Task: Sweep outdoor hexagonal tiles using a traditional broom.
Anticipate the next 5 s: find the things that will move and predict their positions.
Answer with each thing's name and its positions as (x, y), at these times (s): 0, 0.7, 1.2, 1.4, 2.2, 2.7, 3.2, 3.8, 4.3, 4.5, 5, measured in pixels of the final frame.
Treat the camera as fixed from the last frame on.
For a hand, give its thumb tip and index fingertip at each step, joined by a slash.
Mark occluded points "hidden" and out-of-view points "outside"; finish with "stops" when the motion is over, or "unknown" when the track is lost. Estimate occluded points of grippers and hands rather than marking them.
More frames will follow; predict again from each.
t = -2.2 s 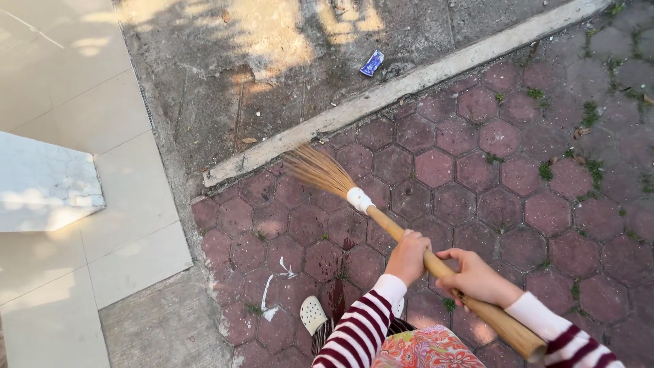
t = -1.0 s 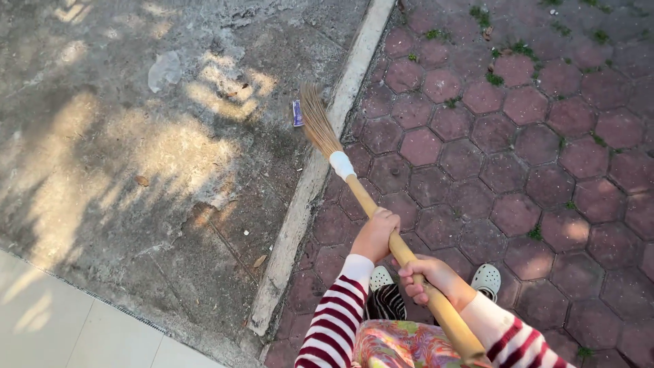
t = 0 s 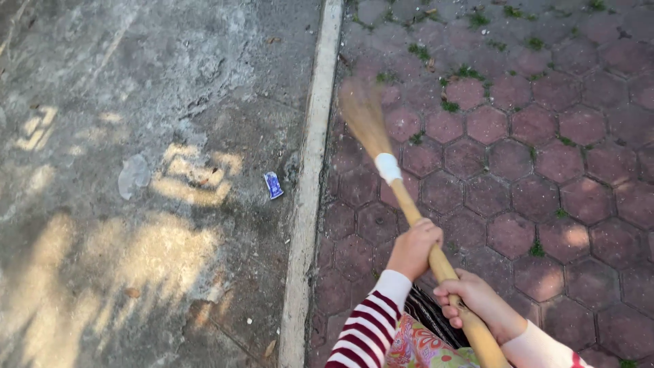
straw broom with bamboo handle: (407, 204) (361, 140) (316, 106) (324, 84) (431, 56) (425, 58) (483, 8) outside outside outside outside
left hand: (437, 241)/(436, 242) (399, 171)/(398, 171) (337, 134)/(335, 137) (346, 113)/(344, 110) (454, 95)/(457, 92) (445, 82)/(445, 81) (503, 34)/(504, 32) (454, 7)/(455, 1) outside outside outside
right hand: (436, 288)/(438, 280) (413, 207)/(407, 205) (329, 156)/(333, 154) (344, 150)/(350, 148) (455, 117)/(456, 117) (441, 102)/(442, 102) (496, 60)/(496, 63) (469, 11)/(455, 19) outside outside outside

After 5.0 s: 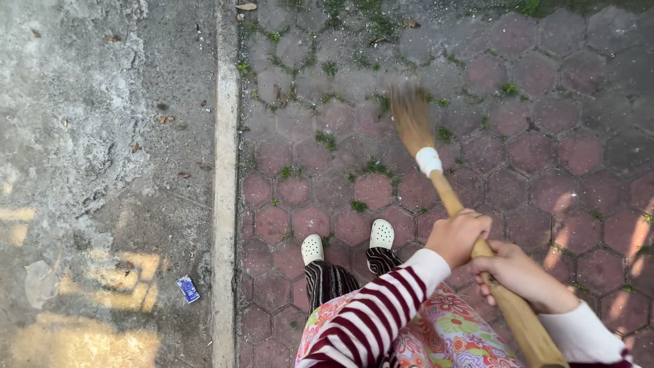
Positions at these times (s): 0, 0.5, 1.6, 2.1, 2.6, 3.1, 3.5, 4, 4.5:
straw broom with bamboo handle: (450, 199) (423, 158) (374, 65) (487, 11) (419, 60) (326, 79) outside outside outside
left hand: (480, 239)/(478, 236) (468, 193)/(469, 189) (425, 93)/(419, 78) (553, 34)/(537, 18) (486, 80)/(469, 64) (391, 81)/(373, 73) outside outside outside
right hand: (470, 267)/(470, 265) (476, 235)/(463, 210) (421, 87)/(423, 88) (545, 47)/(547, 49) (510, 63)/(482, 68) (399, 71)/(388, 76) outside outside outside

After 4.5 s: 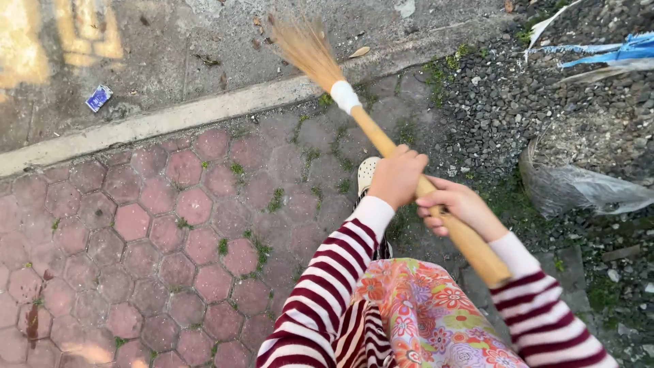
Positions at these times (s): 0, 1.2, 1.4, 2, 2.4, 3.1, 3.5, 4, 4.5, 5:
straw broom with bamboo handle: (378, 139) outside outside (350, 77) (406, 121) outside outside outside outside outside
left hand: (418, 176)/(418, 170) outside outside (385, 45)/(381, 44) (426, 71)/(427, 70) outside outside outside outside outside
right hand: (422, 201)/(409, 182) outside outside (414, 47)/(415, 46) (456, 58)/(438, 61) outside outside outside outside outside

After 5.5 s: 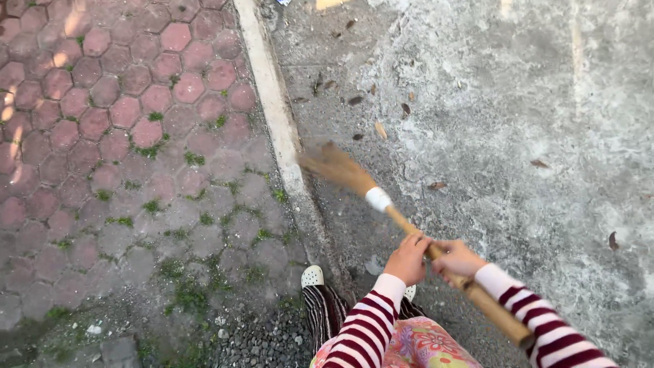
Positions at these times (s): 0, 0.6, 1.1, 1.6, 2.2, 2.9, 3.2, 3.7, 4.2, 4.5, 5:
straw broom with bamboo handle: (406, 226) (400, 195) (431, 135) (373, 115) (354, 100) (402, 50) (450, 20) (461, 28) (446, 38) (430, 30) (428, 31)
left hand: (420, 267)/(430, 241) (416, 242)/(416, 213) (396, 195)/(394, 163) (358, 155)/(362, 130) (349, 124)/(351, 100) (378, 81)/(380, 58) (407, 73)/(408, 45) (422, 65)/(429, 38) (434, 60)/(444, 30) (431, 53)/(437, 24) (426, 54)/(436, 25)
right hand: (435, 271)/(430, 251) (423, 232)/(414, 212) (433, 175)/(433, 158) (376, 147)/(379, 137) (364, 122)/(361, 114) (408, 69)/(410, 66) (441, 52)/(447, 43) (449, 56)/(459, 48) (443, 63)/(445, 61) (444, 54)/(439, 56) (448, 49)/(440, 56)

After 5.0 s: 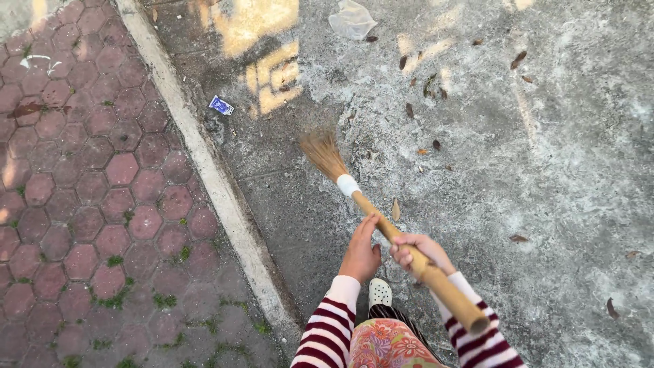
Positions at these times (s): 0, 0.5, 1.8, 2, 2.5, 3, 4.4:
straw broom with bamboo handle: (372, 212) (382, 203) (189, 148) (229, 128) (204, 142) (281, 115) (172, 102)
small blue and white wrapper: (221, 105) (221, 105) (221, 105) (198, 53) (428, 14) stops
left hand: (375, 247)/(378, 215) (381, 246)/(381, 215) (216, 167)/(216, 165) (251, 156)/(250, 155) (236, 172)/(233, 167) (295, 154)/(291, 153) (208, 127)/(201, 120)
right hand: (397, 236)/(390, 235) (401, 231)/(396, 226) (200, 181)/(207, 179) (222, 174)/(235, 168) (222, 189)/(233, 179) (263, 175)/(287, 161) (188, 127)/(197, 124)

